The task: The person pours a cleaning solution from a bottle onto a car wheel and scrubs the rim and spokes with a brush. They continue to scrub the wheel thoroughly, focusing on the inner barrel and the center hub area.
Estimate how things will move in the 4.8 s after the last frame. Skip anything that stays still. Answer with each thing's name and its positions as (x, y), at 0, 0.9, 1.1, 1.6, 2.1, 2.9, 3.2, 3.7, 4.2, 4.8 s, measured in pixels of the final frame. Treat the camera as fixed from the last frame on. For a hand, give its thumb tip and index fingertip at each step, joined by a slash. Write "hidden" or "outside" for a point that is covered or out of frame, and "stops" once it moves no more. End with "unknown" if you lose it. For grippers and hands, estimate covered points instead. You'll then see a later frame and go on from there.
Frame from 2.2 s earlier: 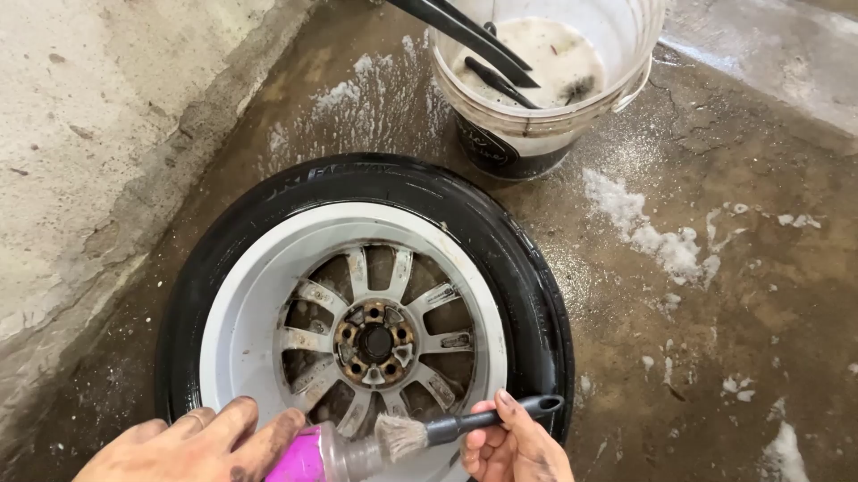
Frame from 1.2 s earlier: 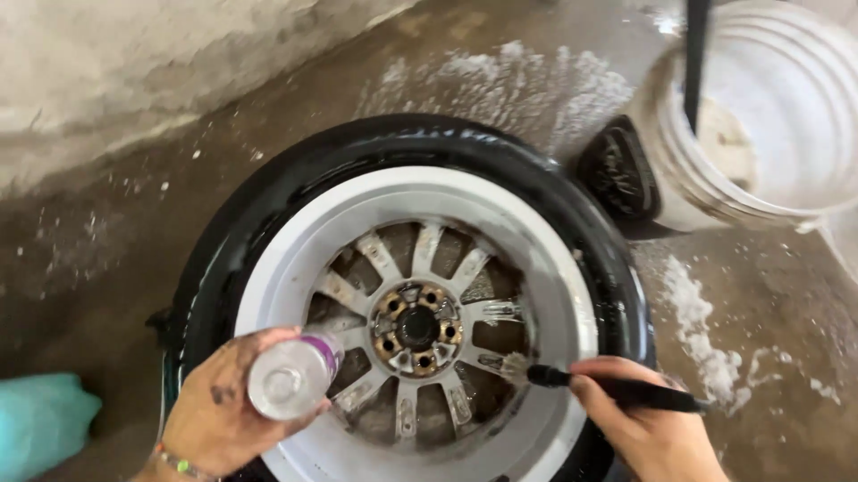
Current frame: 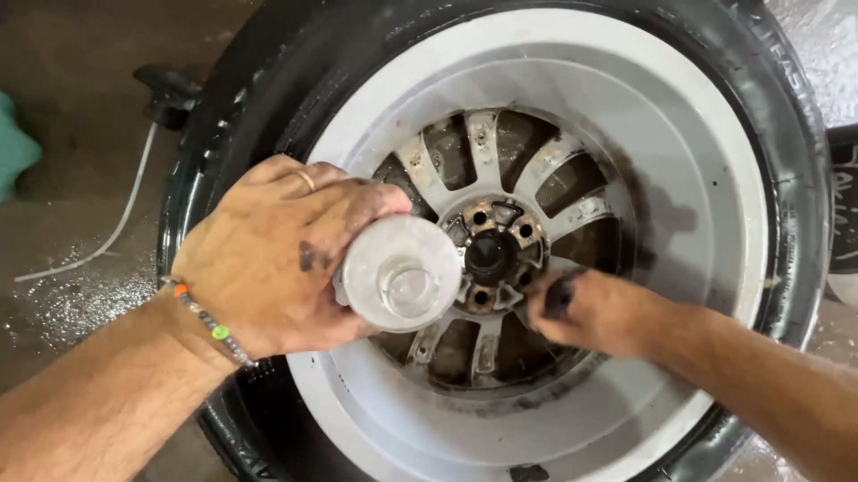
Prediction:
black-handled detailing brush: (558, 297) (566, 302) (565, 302) (565, 300) (571, 305) (571, 309) (580, 336) (609, 366) (617, 381) (572, 330)
right hand: (537, 325)/(548, 341) (546, 332)/(563, 341) (541, 328)/(547, 336) (546, 326)/(557, 337) (562, 334)/(590, 352) (545, 330)/(544, 330) (551, 349)/(521, 334) (670, 403)/(560, 360) (641, 352)/(544, 351) (543, 339)/(556, 310)

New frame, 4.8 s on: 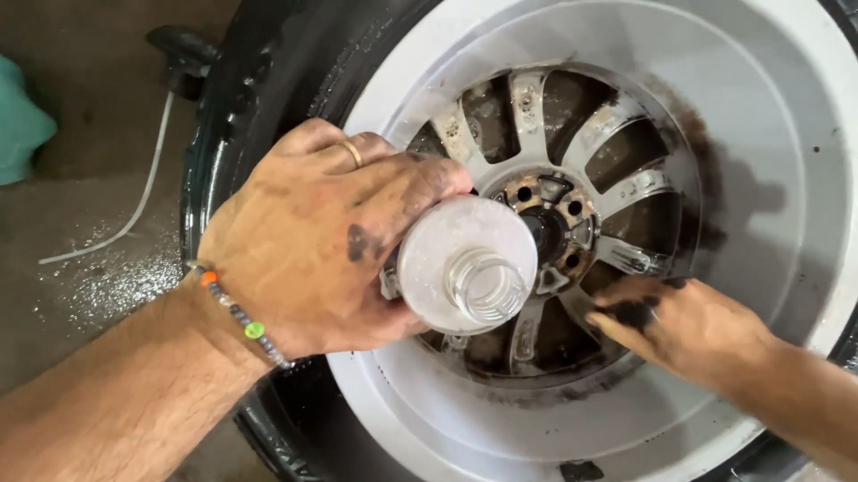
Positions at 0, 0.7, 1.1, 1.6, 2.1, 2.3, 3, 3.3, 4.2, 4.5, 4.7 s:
black-handled detailing brush: (626, 315) (684, 352) (681, 350) (627, 307) (591, 311) (608, 287) (602, 327) (687, 261) (699, 272) (700, 285) (690, 264)
left hand: (471, 309)/(459, 180) (479, 304)/(464, 178) (480, 303)/(463, 177) (477, 304)/(467, 174) (460, 288)/(461, 178) (472, 300)/(462, 177) (444, 294)/(458, 180) (455, 301)/(456, 176) (468, 294)/(461, 181) (463, 300)/(460, 176) (456, 293)/(457, 174)
right hand: (595, 325)/(606, 292) (627, 345)/(610, 326) (619, 340)/(608, 328) (655, 346)/(627, 328) (604, 372)/(589, 352) (634, 329)/(665, 324) (564, 351)/(586, 355) (668, 268)/(640, 267) (650, 278)/(632, 270) (678, 282)/(644, 279) (650, 269)/(642, 274)

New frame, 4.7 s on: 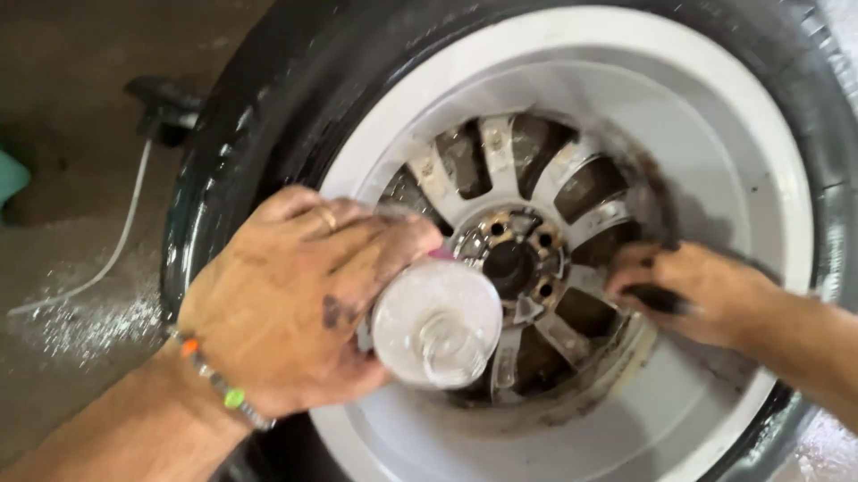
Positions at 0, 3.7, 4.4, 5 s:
clear cleaner bottle with purple label: (436, 321) hidden (395, 295) (454, 261)
black-handled detailing brush: (653, 297) hidden outside (703, 374)
right hand: (617, 302)/(610, 307) outside outside unknown

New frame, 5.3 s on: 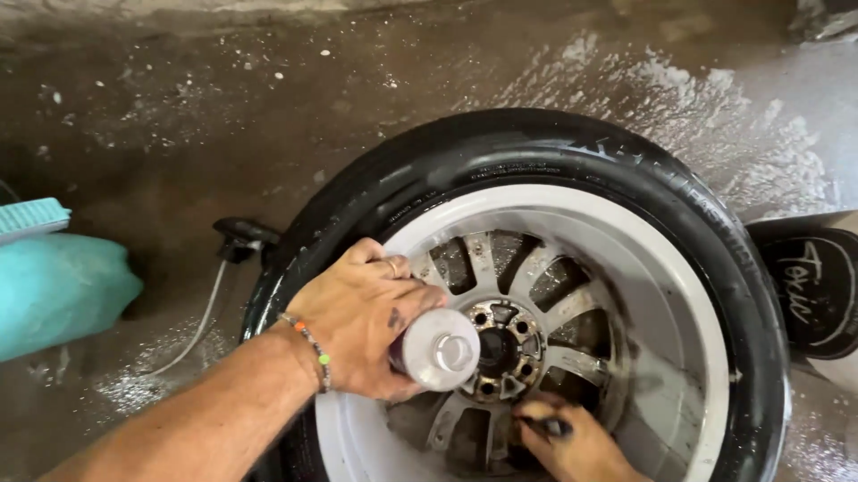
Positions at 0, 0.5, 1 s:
black-handled detailing brush: (543, 427) (540, 455) (523, 445)
left hand: (425, 391)/(439, 302) (404, 393)/(437, 304) (406, 395)/(441, 297)
right hand: (518, 443)/(522, 445) (510, 451)/(503, 440) (500, 458)/(492, 452)

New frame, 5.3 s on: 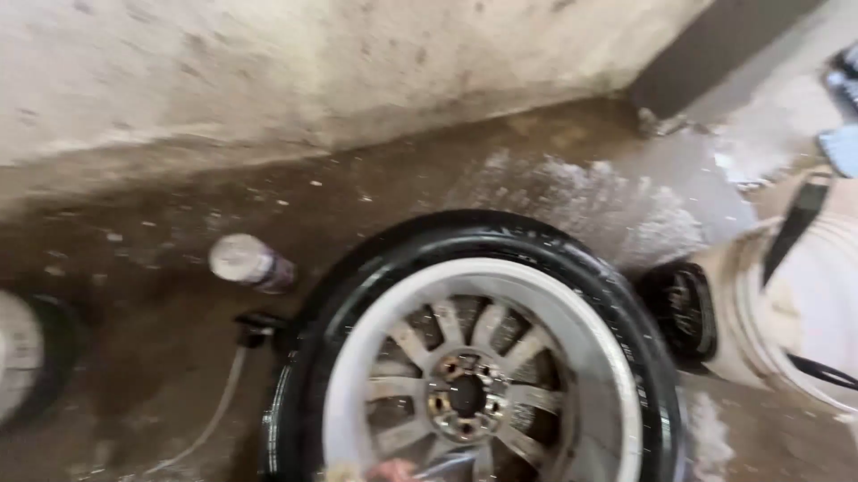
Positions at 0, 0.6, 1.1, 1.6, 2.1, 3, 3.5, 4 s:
black-handled detailing brush: hidden (499, 455) (501, 466) outside (506, 478) (522, 476) outside (513, 461)

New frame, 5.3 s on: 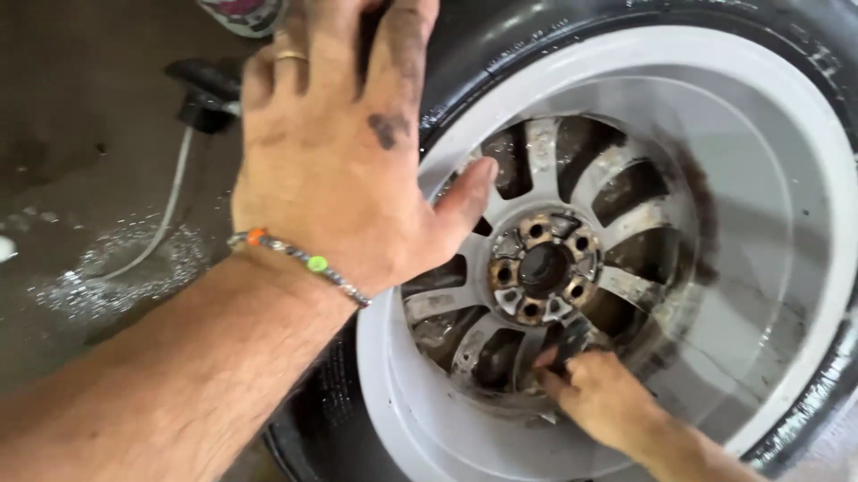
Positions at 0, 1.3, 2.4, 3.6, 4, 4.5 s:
black-handled detailing brush: (563, 351) (522, 332) (543, 335) (562, 331) (610, 315) (524, 357)
left hand: (484, 173)/outside (481, 162)/(427, 1) (479, 171)/(429, 4) (475, 166)/(432, 6) (470, 163)/(423, 9) (485, 155)/(443, 2)
right hand: (541, 375)/(541, 382) (486, 369)/(488, 381) (515, 379)/(533, 388) (571, 380)/(578, 374) (617, 374)/(625, 372) (547, 409)/(544, 418)

